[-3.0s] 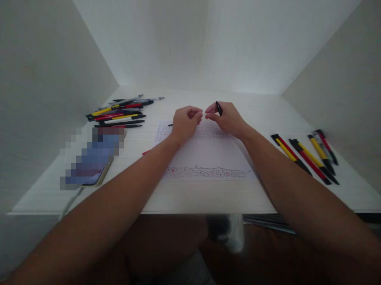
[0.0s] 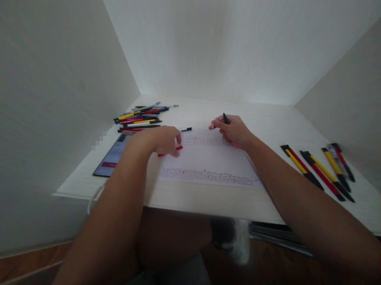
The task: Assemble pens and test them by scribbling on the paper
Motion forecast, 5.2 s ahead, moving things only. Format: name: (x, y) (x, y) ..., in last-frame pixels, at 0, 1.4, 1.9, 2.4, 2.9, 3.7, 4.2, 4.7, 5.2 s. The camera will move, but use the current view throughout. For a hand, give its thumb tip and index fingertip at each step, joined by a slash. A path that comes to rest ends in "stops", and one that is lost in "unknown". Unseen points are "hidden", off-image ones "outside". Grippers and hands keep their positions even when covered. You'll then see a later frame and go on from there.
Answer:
red pen barrel: (170, 151) (200, 123) (200, 124) (201, 124) (195, 126) (182, 123) (210, 134) (210, 133) (211, 131)
black pen grip and tip section: (226, 120) (225, 116) (222, 118) (220, 120) (222, 118) (231, 123) (233, 119) (237, 114) (220, 123)
left hand: (175, 150)/(178, 148) (201, 124)/(203, 123) (202, 126)/(202, 125) (202, 126)/(202, 125) (200, 116)/(200, 113) (181, 114)/(179, 110) (212, 136)/(215, 135) (213, 136)/(215, 134) (214, 133)/(215, 129)
right hand: (212, 121)/(213, 127) (209, 117)/(211, 124) (208, 120)/(209, 126) (207, 121)/(206, 128) (210, 114)/(211, 128) (228, 109)/(226, 119) (231, 102)/(226, 115) (229, 99)/(225, 115) (226, 102)/(205, 122)

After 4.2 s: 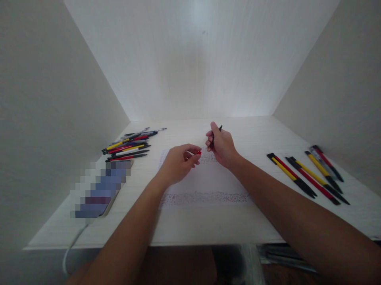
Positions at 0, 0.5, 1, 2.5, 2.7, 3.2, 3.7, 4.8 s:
red pen barrel: (196, 154) (196, 152) (196, 151) (189, 147) (189, 146) (187, 146) (189, 144) (192, 142)
black pen grip and tip section: (216, 136) (218, 131) (204, 142) (197, 140) (197, 139) (195, 139) (199, 136) (203, 135)
left hand: (199, 155)/(201, 154) (200, 155)/(201, 153) (200, 152)/(201, 148) (195, 149)/(191, 148) (193, 148)/(191, 147) (189, 143)/(189, 156) (185, 145)/(187, 156) (186, 147)/(184, 154)
right hand: (212, 121)/(209, 133) (208, 120)/(208, 133) (205, 123)/(190, 142) (195, 129)/(188, 142) (197, 128)/(190, 135) (193, 134)/(193, 141) (197, 130)/(195, 136) (201, 126)/(199, 133)

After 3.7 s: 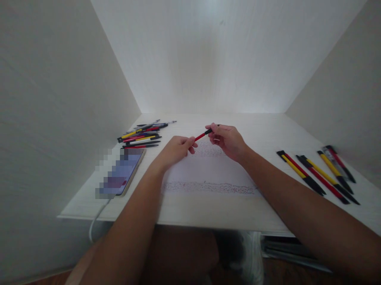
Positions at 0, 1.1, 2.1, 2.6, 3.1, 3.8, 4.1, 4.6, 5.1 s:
red pen barrel: (199, 137) (203, 136) (207, 132) (224, 147) (212, 142) (208, 127) (208, 127) (208, 133) (203, 139)
black pen grip and tip section: (210, 130) (214, 129) (223, 123) (215, 128) (199, 137) (225, 121) (224, 121) (220, 124) (213, 127)
black pen clicker cap with clip: hidden hidden (187, 143) (188, 141) (195, 129) (196, 130) (194, 133) (200, 138) (197, 147)
left hand: (196, 138)/(196, 149) (197, 140)/(194, 146) (184, 134)/(186, 133) (188, 144)/(193, 141) (192, 131)/(188, 126) (194, 130)/(194, 130) (197, 134)/(196, 132) (202, 144)/(200, 138) (200, 149)/(200, 150)
right hand: (209, 124)/(206, 130) (213, 120)/(210, 127) (223, 110)/(217, 123) (211, 122)/(207, 127) (200, 142)/(201, 144) (218, 112)/(219, 124) (218, 114)/(218, 123) (214, 119)/(216, 127) (205, 132)/(204, 130)

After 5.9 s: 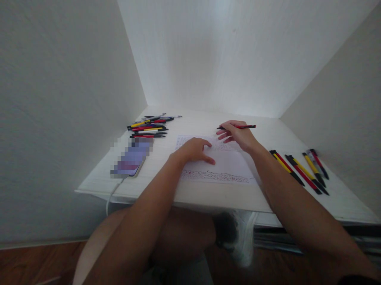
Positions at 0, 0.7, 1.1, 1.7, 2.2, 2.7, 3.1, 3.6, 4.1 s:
red pen barrel: (235, 127) (244, 144) (243, 144) (243, 144) (245, 144) (245, 144) (245, 144) (251, 141) (245, 141)
black pen grip and tip section: (223, 128) (225, 149) (225, 148) (225, 149) (225, 149) (226, 150) (226, 149) (229, 145) (228, 155)
black pen clicker cap with clip: (252, 127) (260, 140) (260, 140) (260, 140) (261, 139) (260, 140) (261, 139) (269, 137) (258, 131)
scribbled sheet of paper: (211, 159) (211, 159) (211, 159) (211, 159) (211, 159) (211, 159) (211, 159) (211, 159) (203, 152)
left hand: (215, 164)/(211, 146) (215, 167)/(212, 148) (216, 167)/(212, 150) (216, 168)/(212, 148) (216, 168)/(211, 149) (216, 168)/(211, 149) (216, 167)/(210, 149) (215, 165)/(209, 147) (208, 159)/(202, 143)
right hand: (220, 126)/(220, 129) (223, 147)/(226, 152) (222, 148)/(225, 153) (223, 148)/(225, 153) (223, 148)/(226, 153) (224, 149)/(227, 153) (224, 148)/(227, 152) (226, 144)/(230, 147) (224, 153)/(229, 156)

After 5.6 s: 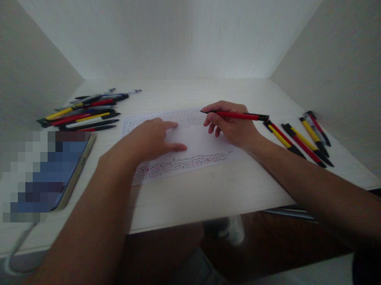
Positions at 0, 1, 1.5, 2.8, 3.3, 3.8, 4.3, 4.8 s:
red pen barrel: (236, 116) (253, 93) (245, 110) (252, 125) hidden hidden hidden (248, 114)
black pen grip and tip section: (209, 112) (237, 123) (256, 126) (255, 136) hidden hidden hidden hidden
black pen clicker cap with clip: (264, 118) (266, 71) (235, 92) (242, 108) hidden hidden hidden (243, 108)
clear pen with dark refill: (102, 93) (102, 93) (102, 93) (102, 93) (98, 95) (97, 93) (64, 11) (167, 110)
left hand: (185, 148)/(177, 129) (185, 147)/(178, 128) (185, 146)/(178, 126) (84, 106)/(80, 95) (101, 98)/(97, 101) (105, 96)/(89, 103) outside (161, 116)/(153, 115)
right hand: (205, 113)/(204, 114) (271, 52)/(252, 104) (234, 103)/(238, 111) (237, 106)/(244, 101) (236, 97)/(236, 99) (236, 95)/(234, 99) (237, 85)/(233, 101) (185, 94)/(189, 109)

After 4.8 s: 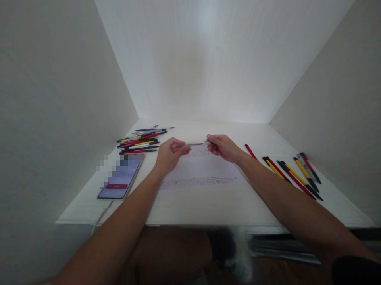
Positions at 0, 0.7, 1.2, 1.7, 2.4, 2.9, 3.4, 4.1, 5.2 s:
clear pen with dark refill: (192, 144) (199, 152) (198, 150) (199, 150) (199, 150) (197, 149) (197, 152) (212, 148) (187, 150)
left hand: (190, 148)/(185, 147) (190, 153)/(184, 161) (190, 152)/(188, 158) (190, 151)/(189, 159) (191, 150)/(191, 157) (193, 148)/(193, 151) (196, 151)/(195, 152) (182, 151)/(185, 148) (184, 152)/(183, 152)
right hand: (205, 136)/(207, 145) (206, 149)/(209, 156) (207, 150)/(210, 150) (207, 152)/(210, 149) (206, 145)/(209, 153) (204, 150)/(204, 151) (201, 155)/(204, 157) (213, 149)/(211, 149) (217, 151)/(212, 152)

